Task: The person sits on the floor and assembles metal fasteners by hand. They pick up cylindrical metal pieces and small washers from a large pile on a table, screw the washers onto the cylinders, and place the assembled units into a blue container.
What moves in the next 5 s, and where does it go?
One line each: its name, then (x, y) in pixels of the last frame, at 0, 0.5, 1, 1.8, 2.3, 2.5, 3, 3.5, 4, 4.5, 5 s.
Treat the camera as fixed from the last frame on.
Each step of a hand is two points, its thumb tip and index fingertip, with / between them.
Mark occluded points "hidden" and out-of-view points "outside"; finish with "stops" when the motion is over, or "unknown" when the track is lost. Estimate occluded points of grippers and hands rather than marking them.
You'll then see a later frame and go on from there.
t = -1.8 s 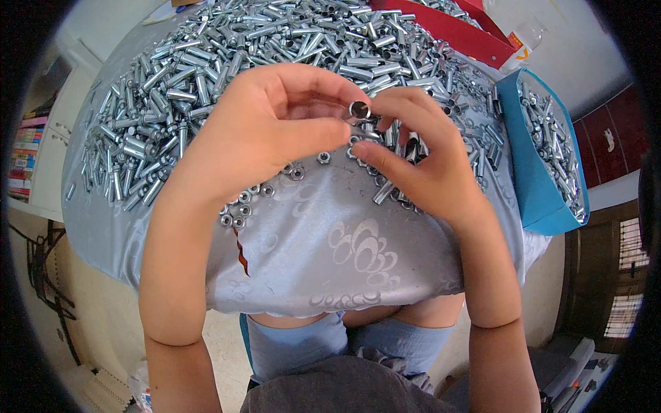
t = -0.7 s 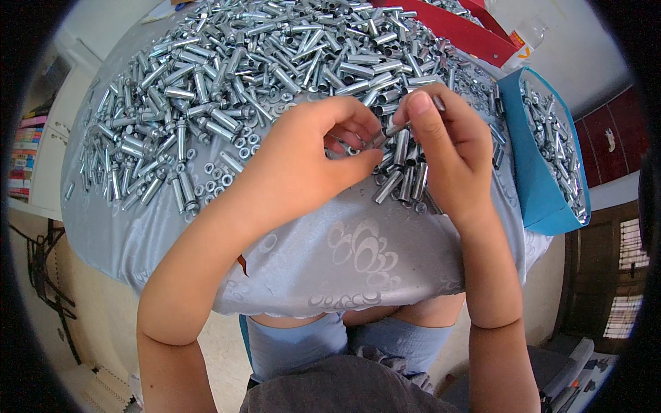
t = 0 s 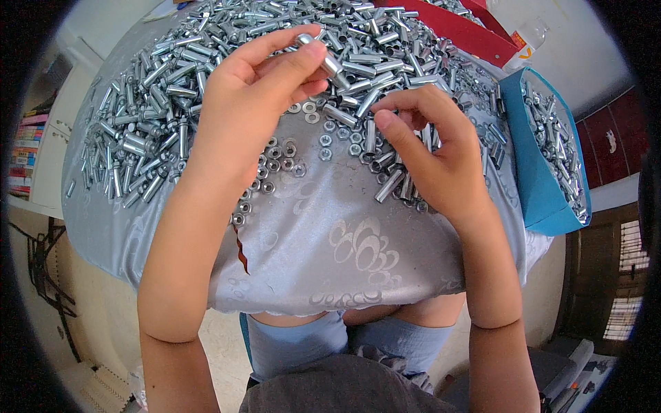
steel expansion bolt: (324, 61) (373, 102) (254, 30) (212, 25) (308, 62) (323, 72) (324, 81) (327, 91) (325, 79) (324, 94) (312, 86)
steel cylindrical sleeve: (323, 59) (373, 102) (250, 31) (211, 26) (299, 62) (315, 71) (315, 79) (316, 86) (319, 79) (317, 92) (305, 85)
flat steel washer: hidden hidden hidden (292, 147) (331, 84) (348, 74) (348, 81) (346, 104) (331, 77) (330, 95) (319, 89)
left hand: (314, 48)/(319, 36) (356, 71)/(348, 105) (238, 21)/(222, 67) (203, 17)/(203, 54) (292, 38)/(270, 83) (309, 45)/(284, 89) (317, 51)/(279, 101) (322, 59)/(283, 110) (319, 54)/(292, 103) (321, 71)/(280, 112) (305, 61)/(277, 105)
right hand: (383, 122)/(388, 107) (389, 124)/(390, 135) (374, 134)/(375, 132) (304, 155)/(301, 140) (333, 93)/(339, 80) (343, 87)/(343, 81) (363, 66)/(352, 66) (355, 102)/(335, 86) (348, 85)/(351, 73) (418, 56)/(423, 33) (470, 110)/(483, 99)

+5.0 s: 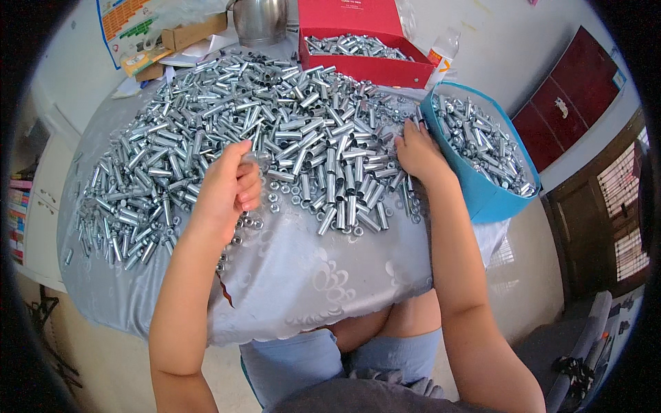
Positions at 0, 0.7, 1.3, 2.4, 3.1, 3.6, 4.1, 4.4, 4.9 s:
steel expansion bolt: (255, 158) (261, 163) (266, 165) (266, 163) (268, 165) (274, 170) (275, 171) (302, 186) (299, 181)
steel cylindrical sleeve: (250, 158) (255, 161) (260, 164) (260, 163) (262, 165) (269, 170) (270, 170) (297, 185) (294, 181)
flat steel washer: (260, 159) (266, 164) (269, 165) (270, 164) (273, 166) (279, 172) (279, 172) (308, 186) (306, 181)
thin steel lock washer: hidden hidden hidden hidden hidden (399, 140) (375, 125) (318, 176) (318, 183)
left hand: (247, 140)/(233, 176) (254, 146)/(238, 181) (256, 148)/(241, 182) (259, 147)/(242, 179) (261, 148)/(247, 179) (267, 151)/(252, 183) (267, 152)/(251, 181) (294, 161)/(280, 192) (291, 158)/(275, 190)
right hand: (399, 138)/(410, 123) (393, 141)/(404, 131) (386, 134)/(402, 131) (406, 137)/(400, 131) (402, 139)/(400, 129) (400, 143)/(402, 140) (377, 127)/(377, 127) (323, 175)/(319, 168) (325, 184)/(318, 174)

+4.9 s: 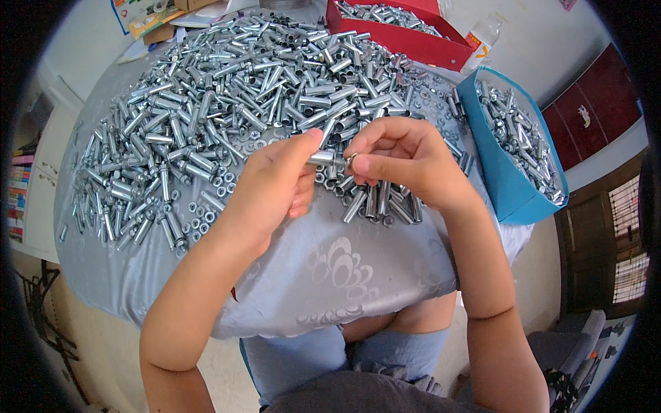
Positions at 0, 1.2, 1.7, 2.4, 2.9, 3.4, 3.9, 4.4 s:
steel expansion bolt: (327, 158) (198, 107) (244, 123) (310, 149) (312, 148) (314, 154) (313, 149) (317, 155)
steel cylindrical sleeve: (321, 157) (198, 111) (242, 126) (304, 150) (307, 149) (309, 154) (307, 151) (312, 156)
flat steel washer: (336, 159) (196, 97) (246, 117) (316, 146) (318, 146) (323, 152) (320, 147) (326, 155)
thin steel lock washer: (350, 162) (196, 94) (247, 115) (319, 146) (321, 146) (325, 151) (322, 147) (328, 154)
steel hex nut: hidden hidden (304, 197) (335, 145) (337, 146) (334, 149) (333, 144) (337, 155)
left hand: (319, 129)/(296, 166) (212, 95)/(195, 141) (248, 112)/(232, 156) (303, 132)/(276, 174) (304, 130)/(271, 172) (308, 136)/(276, 176) (304, 133)/(276, 173) (308, 138)/(282, 175)
right hand: (360, 164)/(351, 151) (329, 207)/(317, 192) (314, 206)/(313, 192) (341, 165)/(345, 129) (345, 165)/(347, 140) (343, 163)/(342, 136) (347, 159)/(355, 110) (341, 167)/(343, 142)

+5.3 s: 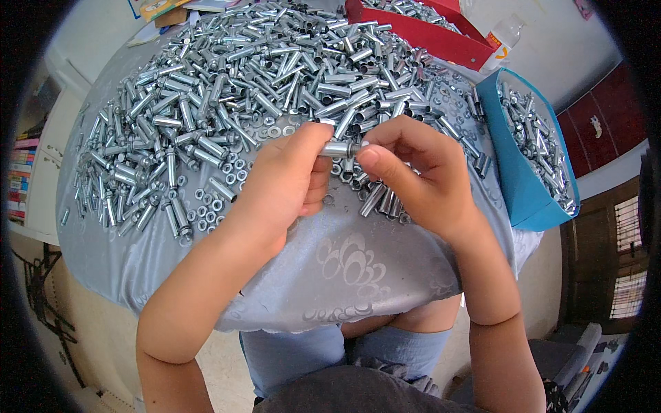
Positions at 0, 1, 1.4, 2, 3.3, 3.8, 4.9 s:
steel expansion bolt: (339, 150) (339, 140) (337, 140) (344, 146) (338, 144) (350, 157) (345, 158)
steel cylindrical sleeve: (335, 149) (333, 140) (332, 140) (339, 145) (334, 143) (347, 156) (342, 158)
flat steel washer: (349, 150) (348, 140) (348, 141) (355, 147) (350, 145) (362, 160) (376, 158)
steel hex nut: (364, 148) (364, 139) (364, 147) (369, 149) (359, 148) (366, 162) (380, 158)
left hand: (324, 126)/(301, 165) (316, 111)/(303, 159) (316, 109)/(304, 153) (324, 114)/(315, 160) (322, 112)/(312, 159) (333, 122)/(328, 173) (361, 131)/(345, 173)
right hand: (363, 159)/(364, 149) (393, 143)/(380, 146) (372, 168)/(371, 128) (366, 167)/(370, 150) (360, 173)/(370, 153) (365, 183)/(374, 161) (375, 158)/(374, 175)

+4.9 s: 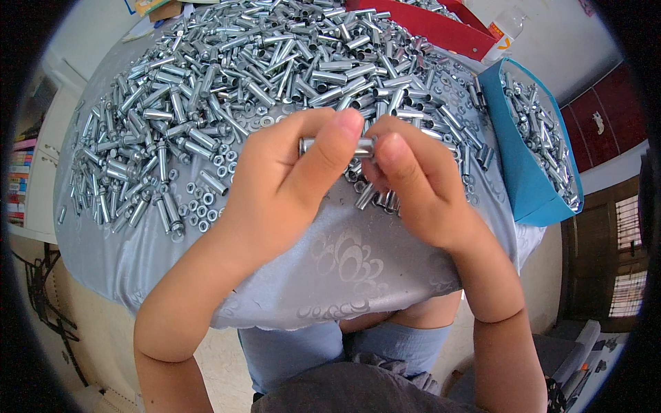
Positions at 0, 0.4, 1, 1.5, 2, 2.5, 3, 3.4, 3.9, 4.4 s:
steel expansion bolt: (339, 148) (343, 152) outside hidden hidden hidden hidden hidden hidden hidden
steel cylindrical sleeve: (336, 148) (336, 154) outside hidden hidden hidden hidden hidden hidden hidden
steel expansion bolt: hidden hidden hidden hidden hidden hidden (294, 92) (316, 89) (320, 87) (372, 104)
steel cylindrical sleeve: hidden hidden (315, 127) (315, 127) (315, 127) (312, 128) (329, 80) (376, 96) (378, 96) (369, 103)
left hand: (355, 118)/(339, 164) (365, 155)/(318, 166) (197, 51)/(216, 76) (174, 47)/(183, 56) (239, 133)/(254, 127) (244, 133)/(259, 132) (300, 103)/(303, 89) (306, 80)/(309, 67) (300, 78)/(311, 67) (351, 123)/(351, 88)
right hand: (371, 148)/(371, 166) (396, 102)/(384, 175) (441, 77)/(421, 101) (431, 81)/(415, 106) (372, 128)/(377, 122) (331, 167)/(326, 146) (348, 140)/(346, 103) (391, 96)/(384, 81) (397, 96)/(383, 84) (382, 114)/(380, 86)

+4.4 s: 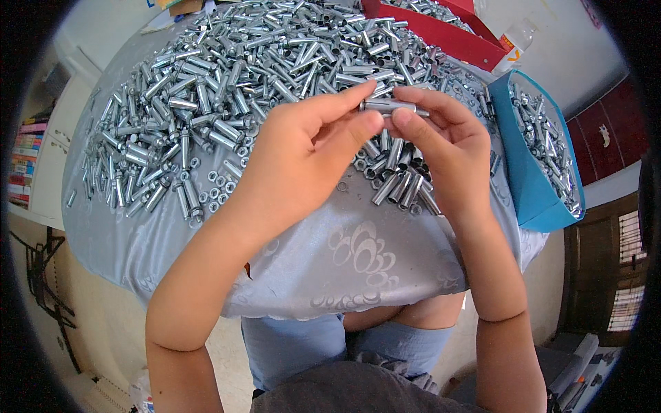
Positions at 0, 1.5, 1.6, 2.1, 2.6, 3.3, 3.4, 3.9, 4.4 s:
steel expansion bolt: (393, 107) (242, 42) (246, 44) (279, 46) (342, 90) (350, 109) (355, 114) (322, 78) (336, 93)
steel cylindrical sleeve: (390, 106) (241, 44) (244, 46) (277, 47) (335, 91) (343, 108) (351, 113) (314, 79) (328, 92)
flat steel washer: hidden (296, 118) (299, 119) (315, 111) (379, 107) (369, 110) (368, 115) (331, 78) (345, 93)
left hand: (374, 123)/(373, 92) (220, 46)/(238, 73) (223, 44)/(242, 71) (256, 42)/(275, 77) (317, 76)/(319, 115) (329, 84)/(316, 128) (336, 90)/(322, 132) (298, 60)/(283, 110) (314, 68)/(301, 116)
right hand: (401, 117)/(400, 92) (314, 128)/(308, 114) (317, 127)/(310, 113) (323, 116)/(325, 107) (385, 102)/(379, 97) (377, 122)/(375, 108) (374, 126)/(374, 108) (363, 191)/(359, 178) (363, 192)/(363, 181)

